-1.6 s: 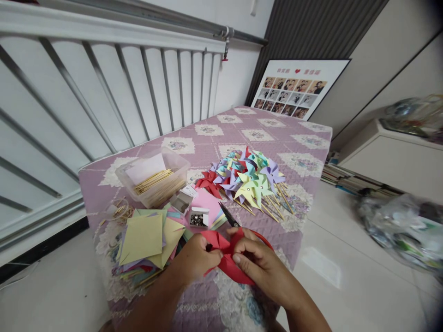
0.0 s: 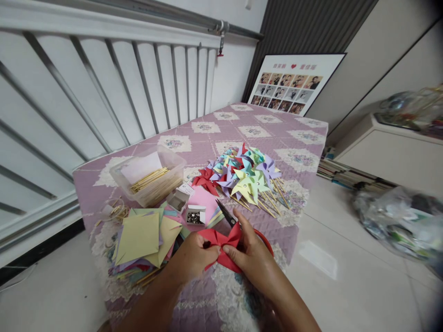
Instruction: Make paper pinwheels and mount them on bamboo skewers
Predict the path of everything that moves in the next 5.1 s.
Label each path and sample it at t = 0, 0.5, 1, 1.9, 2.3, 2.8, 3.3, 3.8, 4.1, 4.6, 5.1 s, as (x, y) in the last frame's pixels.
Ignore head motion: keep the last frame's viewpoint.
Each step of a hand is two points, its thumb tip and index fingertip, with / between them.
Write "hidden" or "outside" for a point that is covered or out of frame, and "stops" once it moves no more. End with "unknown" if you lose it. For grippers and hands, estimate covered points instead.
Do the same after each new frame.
red paper pinwheel: (222, 247) (223, 247) (223, 247) (181, 216) (170, 213) (162, 209) (162, 209) (163, 208) (162, 207) (164, 208) (180, 212)
left hand: (221, 249)/(226, 247) (220, 248)/(225, 247) (223, 249)/(228, 246) (181, 212)/(177, 207) (169, 208)/(165, 199) (162, 205)/(157, 199) (162, 205)/(161, 200) (162, 205)/(159, 202) (163, 205)/(161, 202) (164, 204)/(163, 202) (180, 210)/(179, 209)
right hand: (224, 244)/(232, 208) (226, 247)/(233, 209) (224, 245)/(231, 208) (211, 242)/(211, 241) (199, 243)/(196, 249) (198, 218)/(194, 219) (199, 217)/(195, 218) (196, 213)/(194, 217) (197, 212)/(195, 219) (198, 217)/(198, 225) (208, 241)/(205, 249)

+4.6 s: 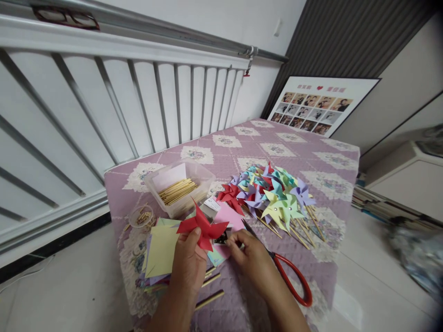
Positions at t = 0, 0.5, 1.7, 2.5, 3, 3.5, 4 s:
red paper pinwheel: (202, 228) (216, 234) (227, 242) (241, 253) stops
metal thumbtack: (227, 240) hidden hidden hidden hidden (245, 262) (244, 265)
left hand: (204, 224)/(200, 220) (217, 232)/(214, 230) (225, 241)/(226, 246) (238, 259)/(247, 261) (240, 260)/(248, 264) (241, 259)/(248, 262) (241, 260)/(251, 260)
right hand: (230, 240)/(230, 250) (239, 270)/(237, 278) (237, 296)/(232, 310) (251, 263)/(247, 269) (250, 261)/(250, 270) (250, 262)/(248, 267) (248, 265)/(248, 274)

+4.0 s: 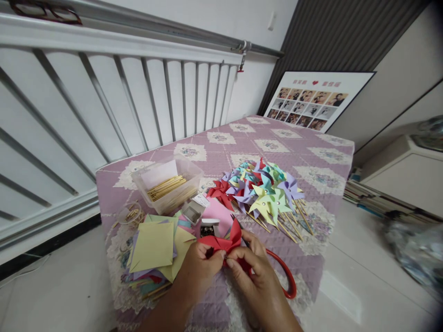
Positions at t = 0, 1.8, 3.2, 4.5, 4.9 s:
red paper pinwheel: (225, 248) (230, 255) (232, 259) stops
metal thumbtack: (226, 256) (230, 261) stops
right hand: (230, 257)/(229, 265) (230, 260)/(228, 241) (230, 262)/(229, 257) stops

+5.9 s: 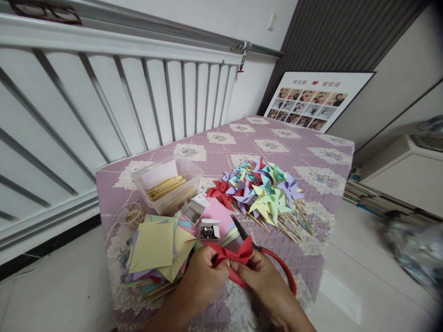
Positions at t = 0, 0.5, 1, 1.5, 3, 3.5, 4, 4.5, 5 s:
red paper pinwheel: (231, 258) (232, 260) (232, 260) (232, 258) (188, 217) (204, 224) (234, 276) (224, 260) (219, 254)
bamboo skewer: hidden hidden hidden hidden (199, 281) (228, 259) (242, 252) (237, 242) (236, 269)
left hand: (226, 263)/(230, 264) (227, 263)/(235, 265) (229, 263)/(233, 265) (229, 262)/(232, 263) (186, 214)/(183, 206) (203, 220)/(198, 214) (228, 273)/(226, 267) (218, 252)/(220, 253) (212, 245)/(212, 246)
right hand: (226, 260)/(226, 254) (228, 262)/(226, 256) (227, 260)/(226, 258) (230, 257)/(230, 259) (217, 277)/(211, 284) (241, 249)/(242, 251) (252, 234)/(253, 229) (233, 236)/(232, 246) (229, 242)/(223, 255)

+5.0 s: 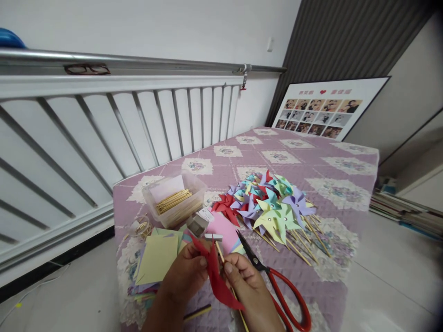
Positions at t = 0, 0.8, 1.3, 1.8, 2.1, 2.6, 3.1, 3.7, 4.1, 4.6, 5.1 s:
red paper pinwheel: (214, 269) (208, 267) (206, 265) (205, 265) (205, 265) (205, 267) (204, 265) stops
bamboo skewer: (232, 287) (226, 295) (225, 294) (223, 295) (221, 291) (216, 281) (215, 276) stops
right hand: (224, 258)/(220, 271) (219, 265)/(216, 279) (214, 268)/(217, 281) (214, 271)/(215, 282) (213, 271)/(216, 282) (211, 274)/(216, 281) (210, 275)/(217, 281) (211, 275)/(215, 284) (212, 275)/(215, 284) stops

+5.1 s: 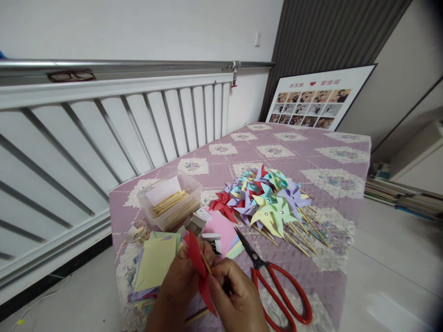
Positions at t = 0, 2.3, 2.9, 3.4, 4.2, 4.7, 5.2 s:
red paper pinwheel: (199, 265) (224, 225) (289, 216) (286, 220) (283, 215) stops
bamboo skewer: (210, 273) (250, 253) (310, 244) (302, 243) (303, 240) stops
metal thumbtack: hidden (225, 225) (289, 216) (286, 220) (283, 215) stops
left hand: (199, 255)/(199, 259) (200, 238)/(198, 234) (204, 242)/(204, 239) (201, 239)/(202, 238) (161, 231)/(168, 232) (128, 235)/(131, 234) (119, 234)/(122, 235)
right hand: (212, 274)/(214, 287) (260, 262)/(256, 267) (319, 251)/(312, 254) (313, 252)/(306, 250) (281, 240)/(279, 237) (210, 247)/(209, 250) (169, 280)/(163, 266)

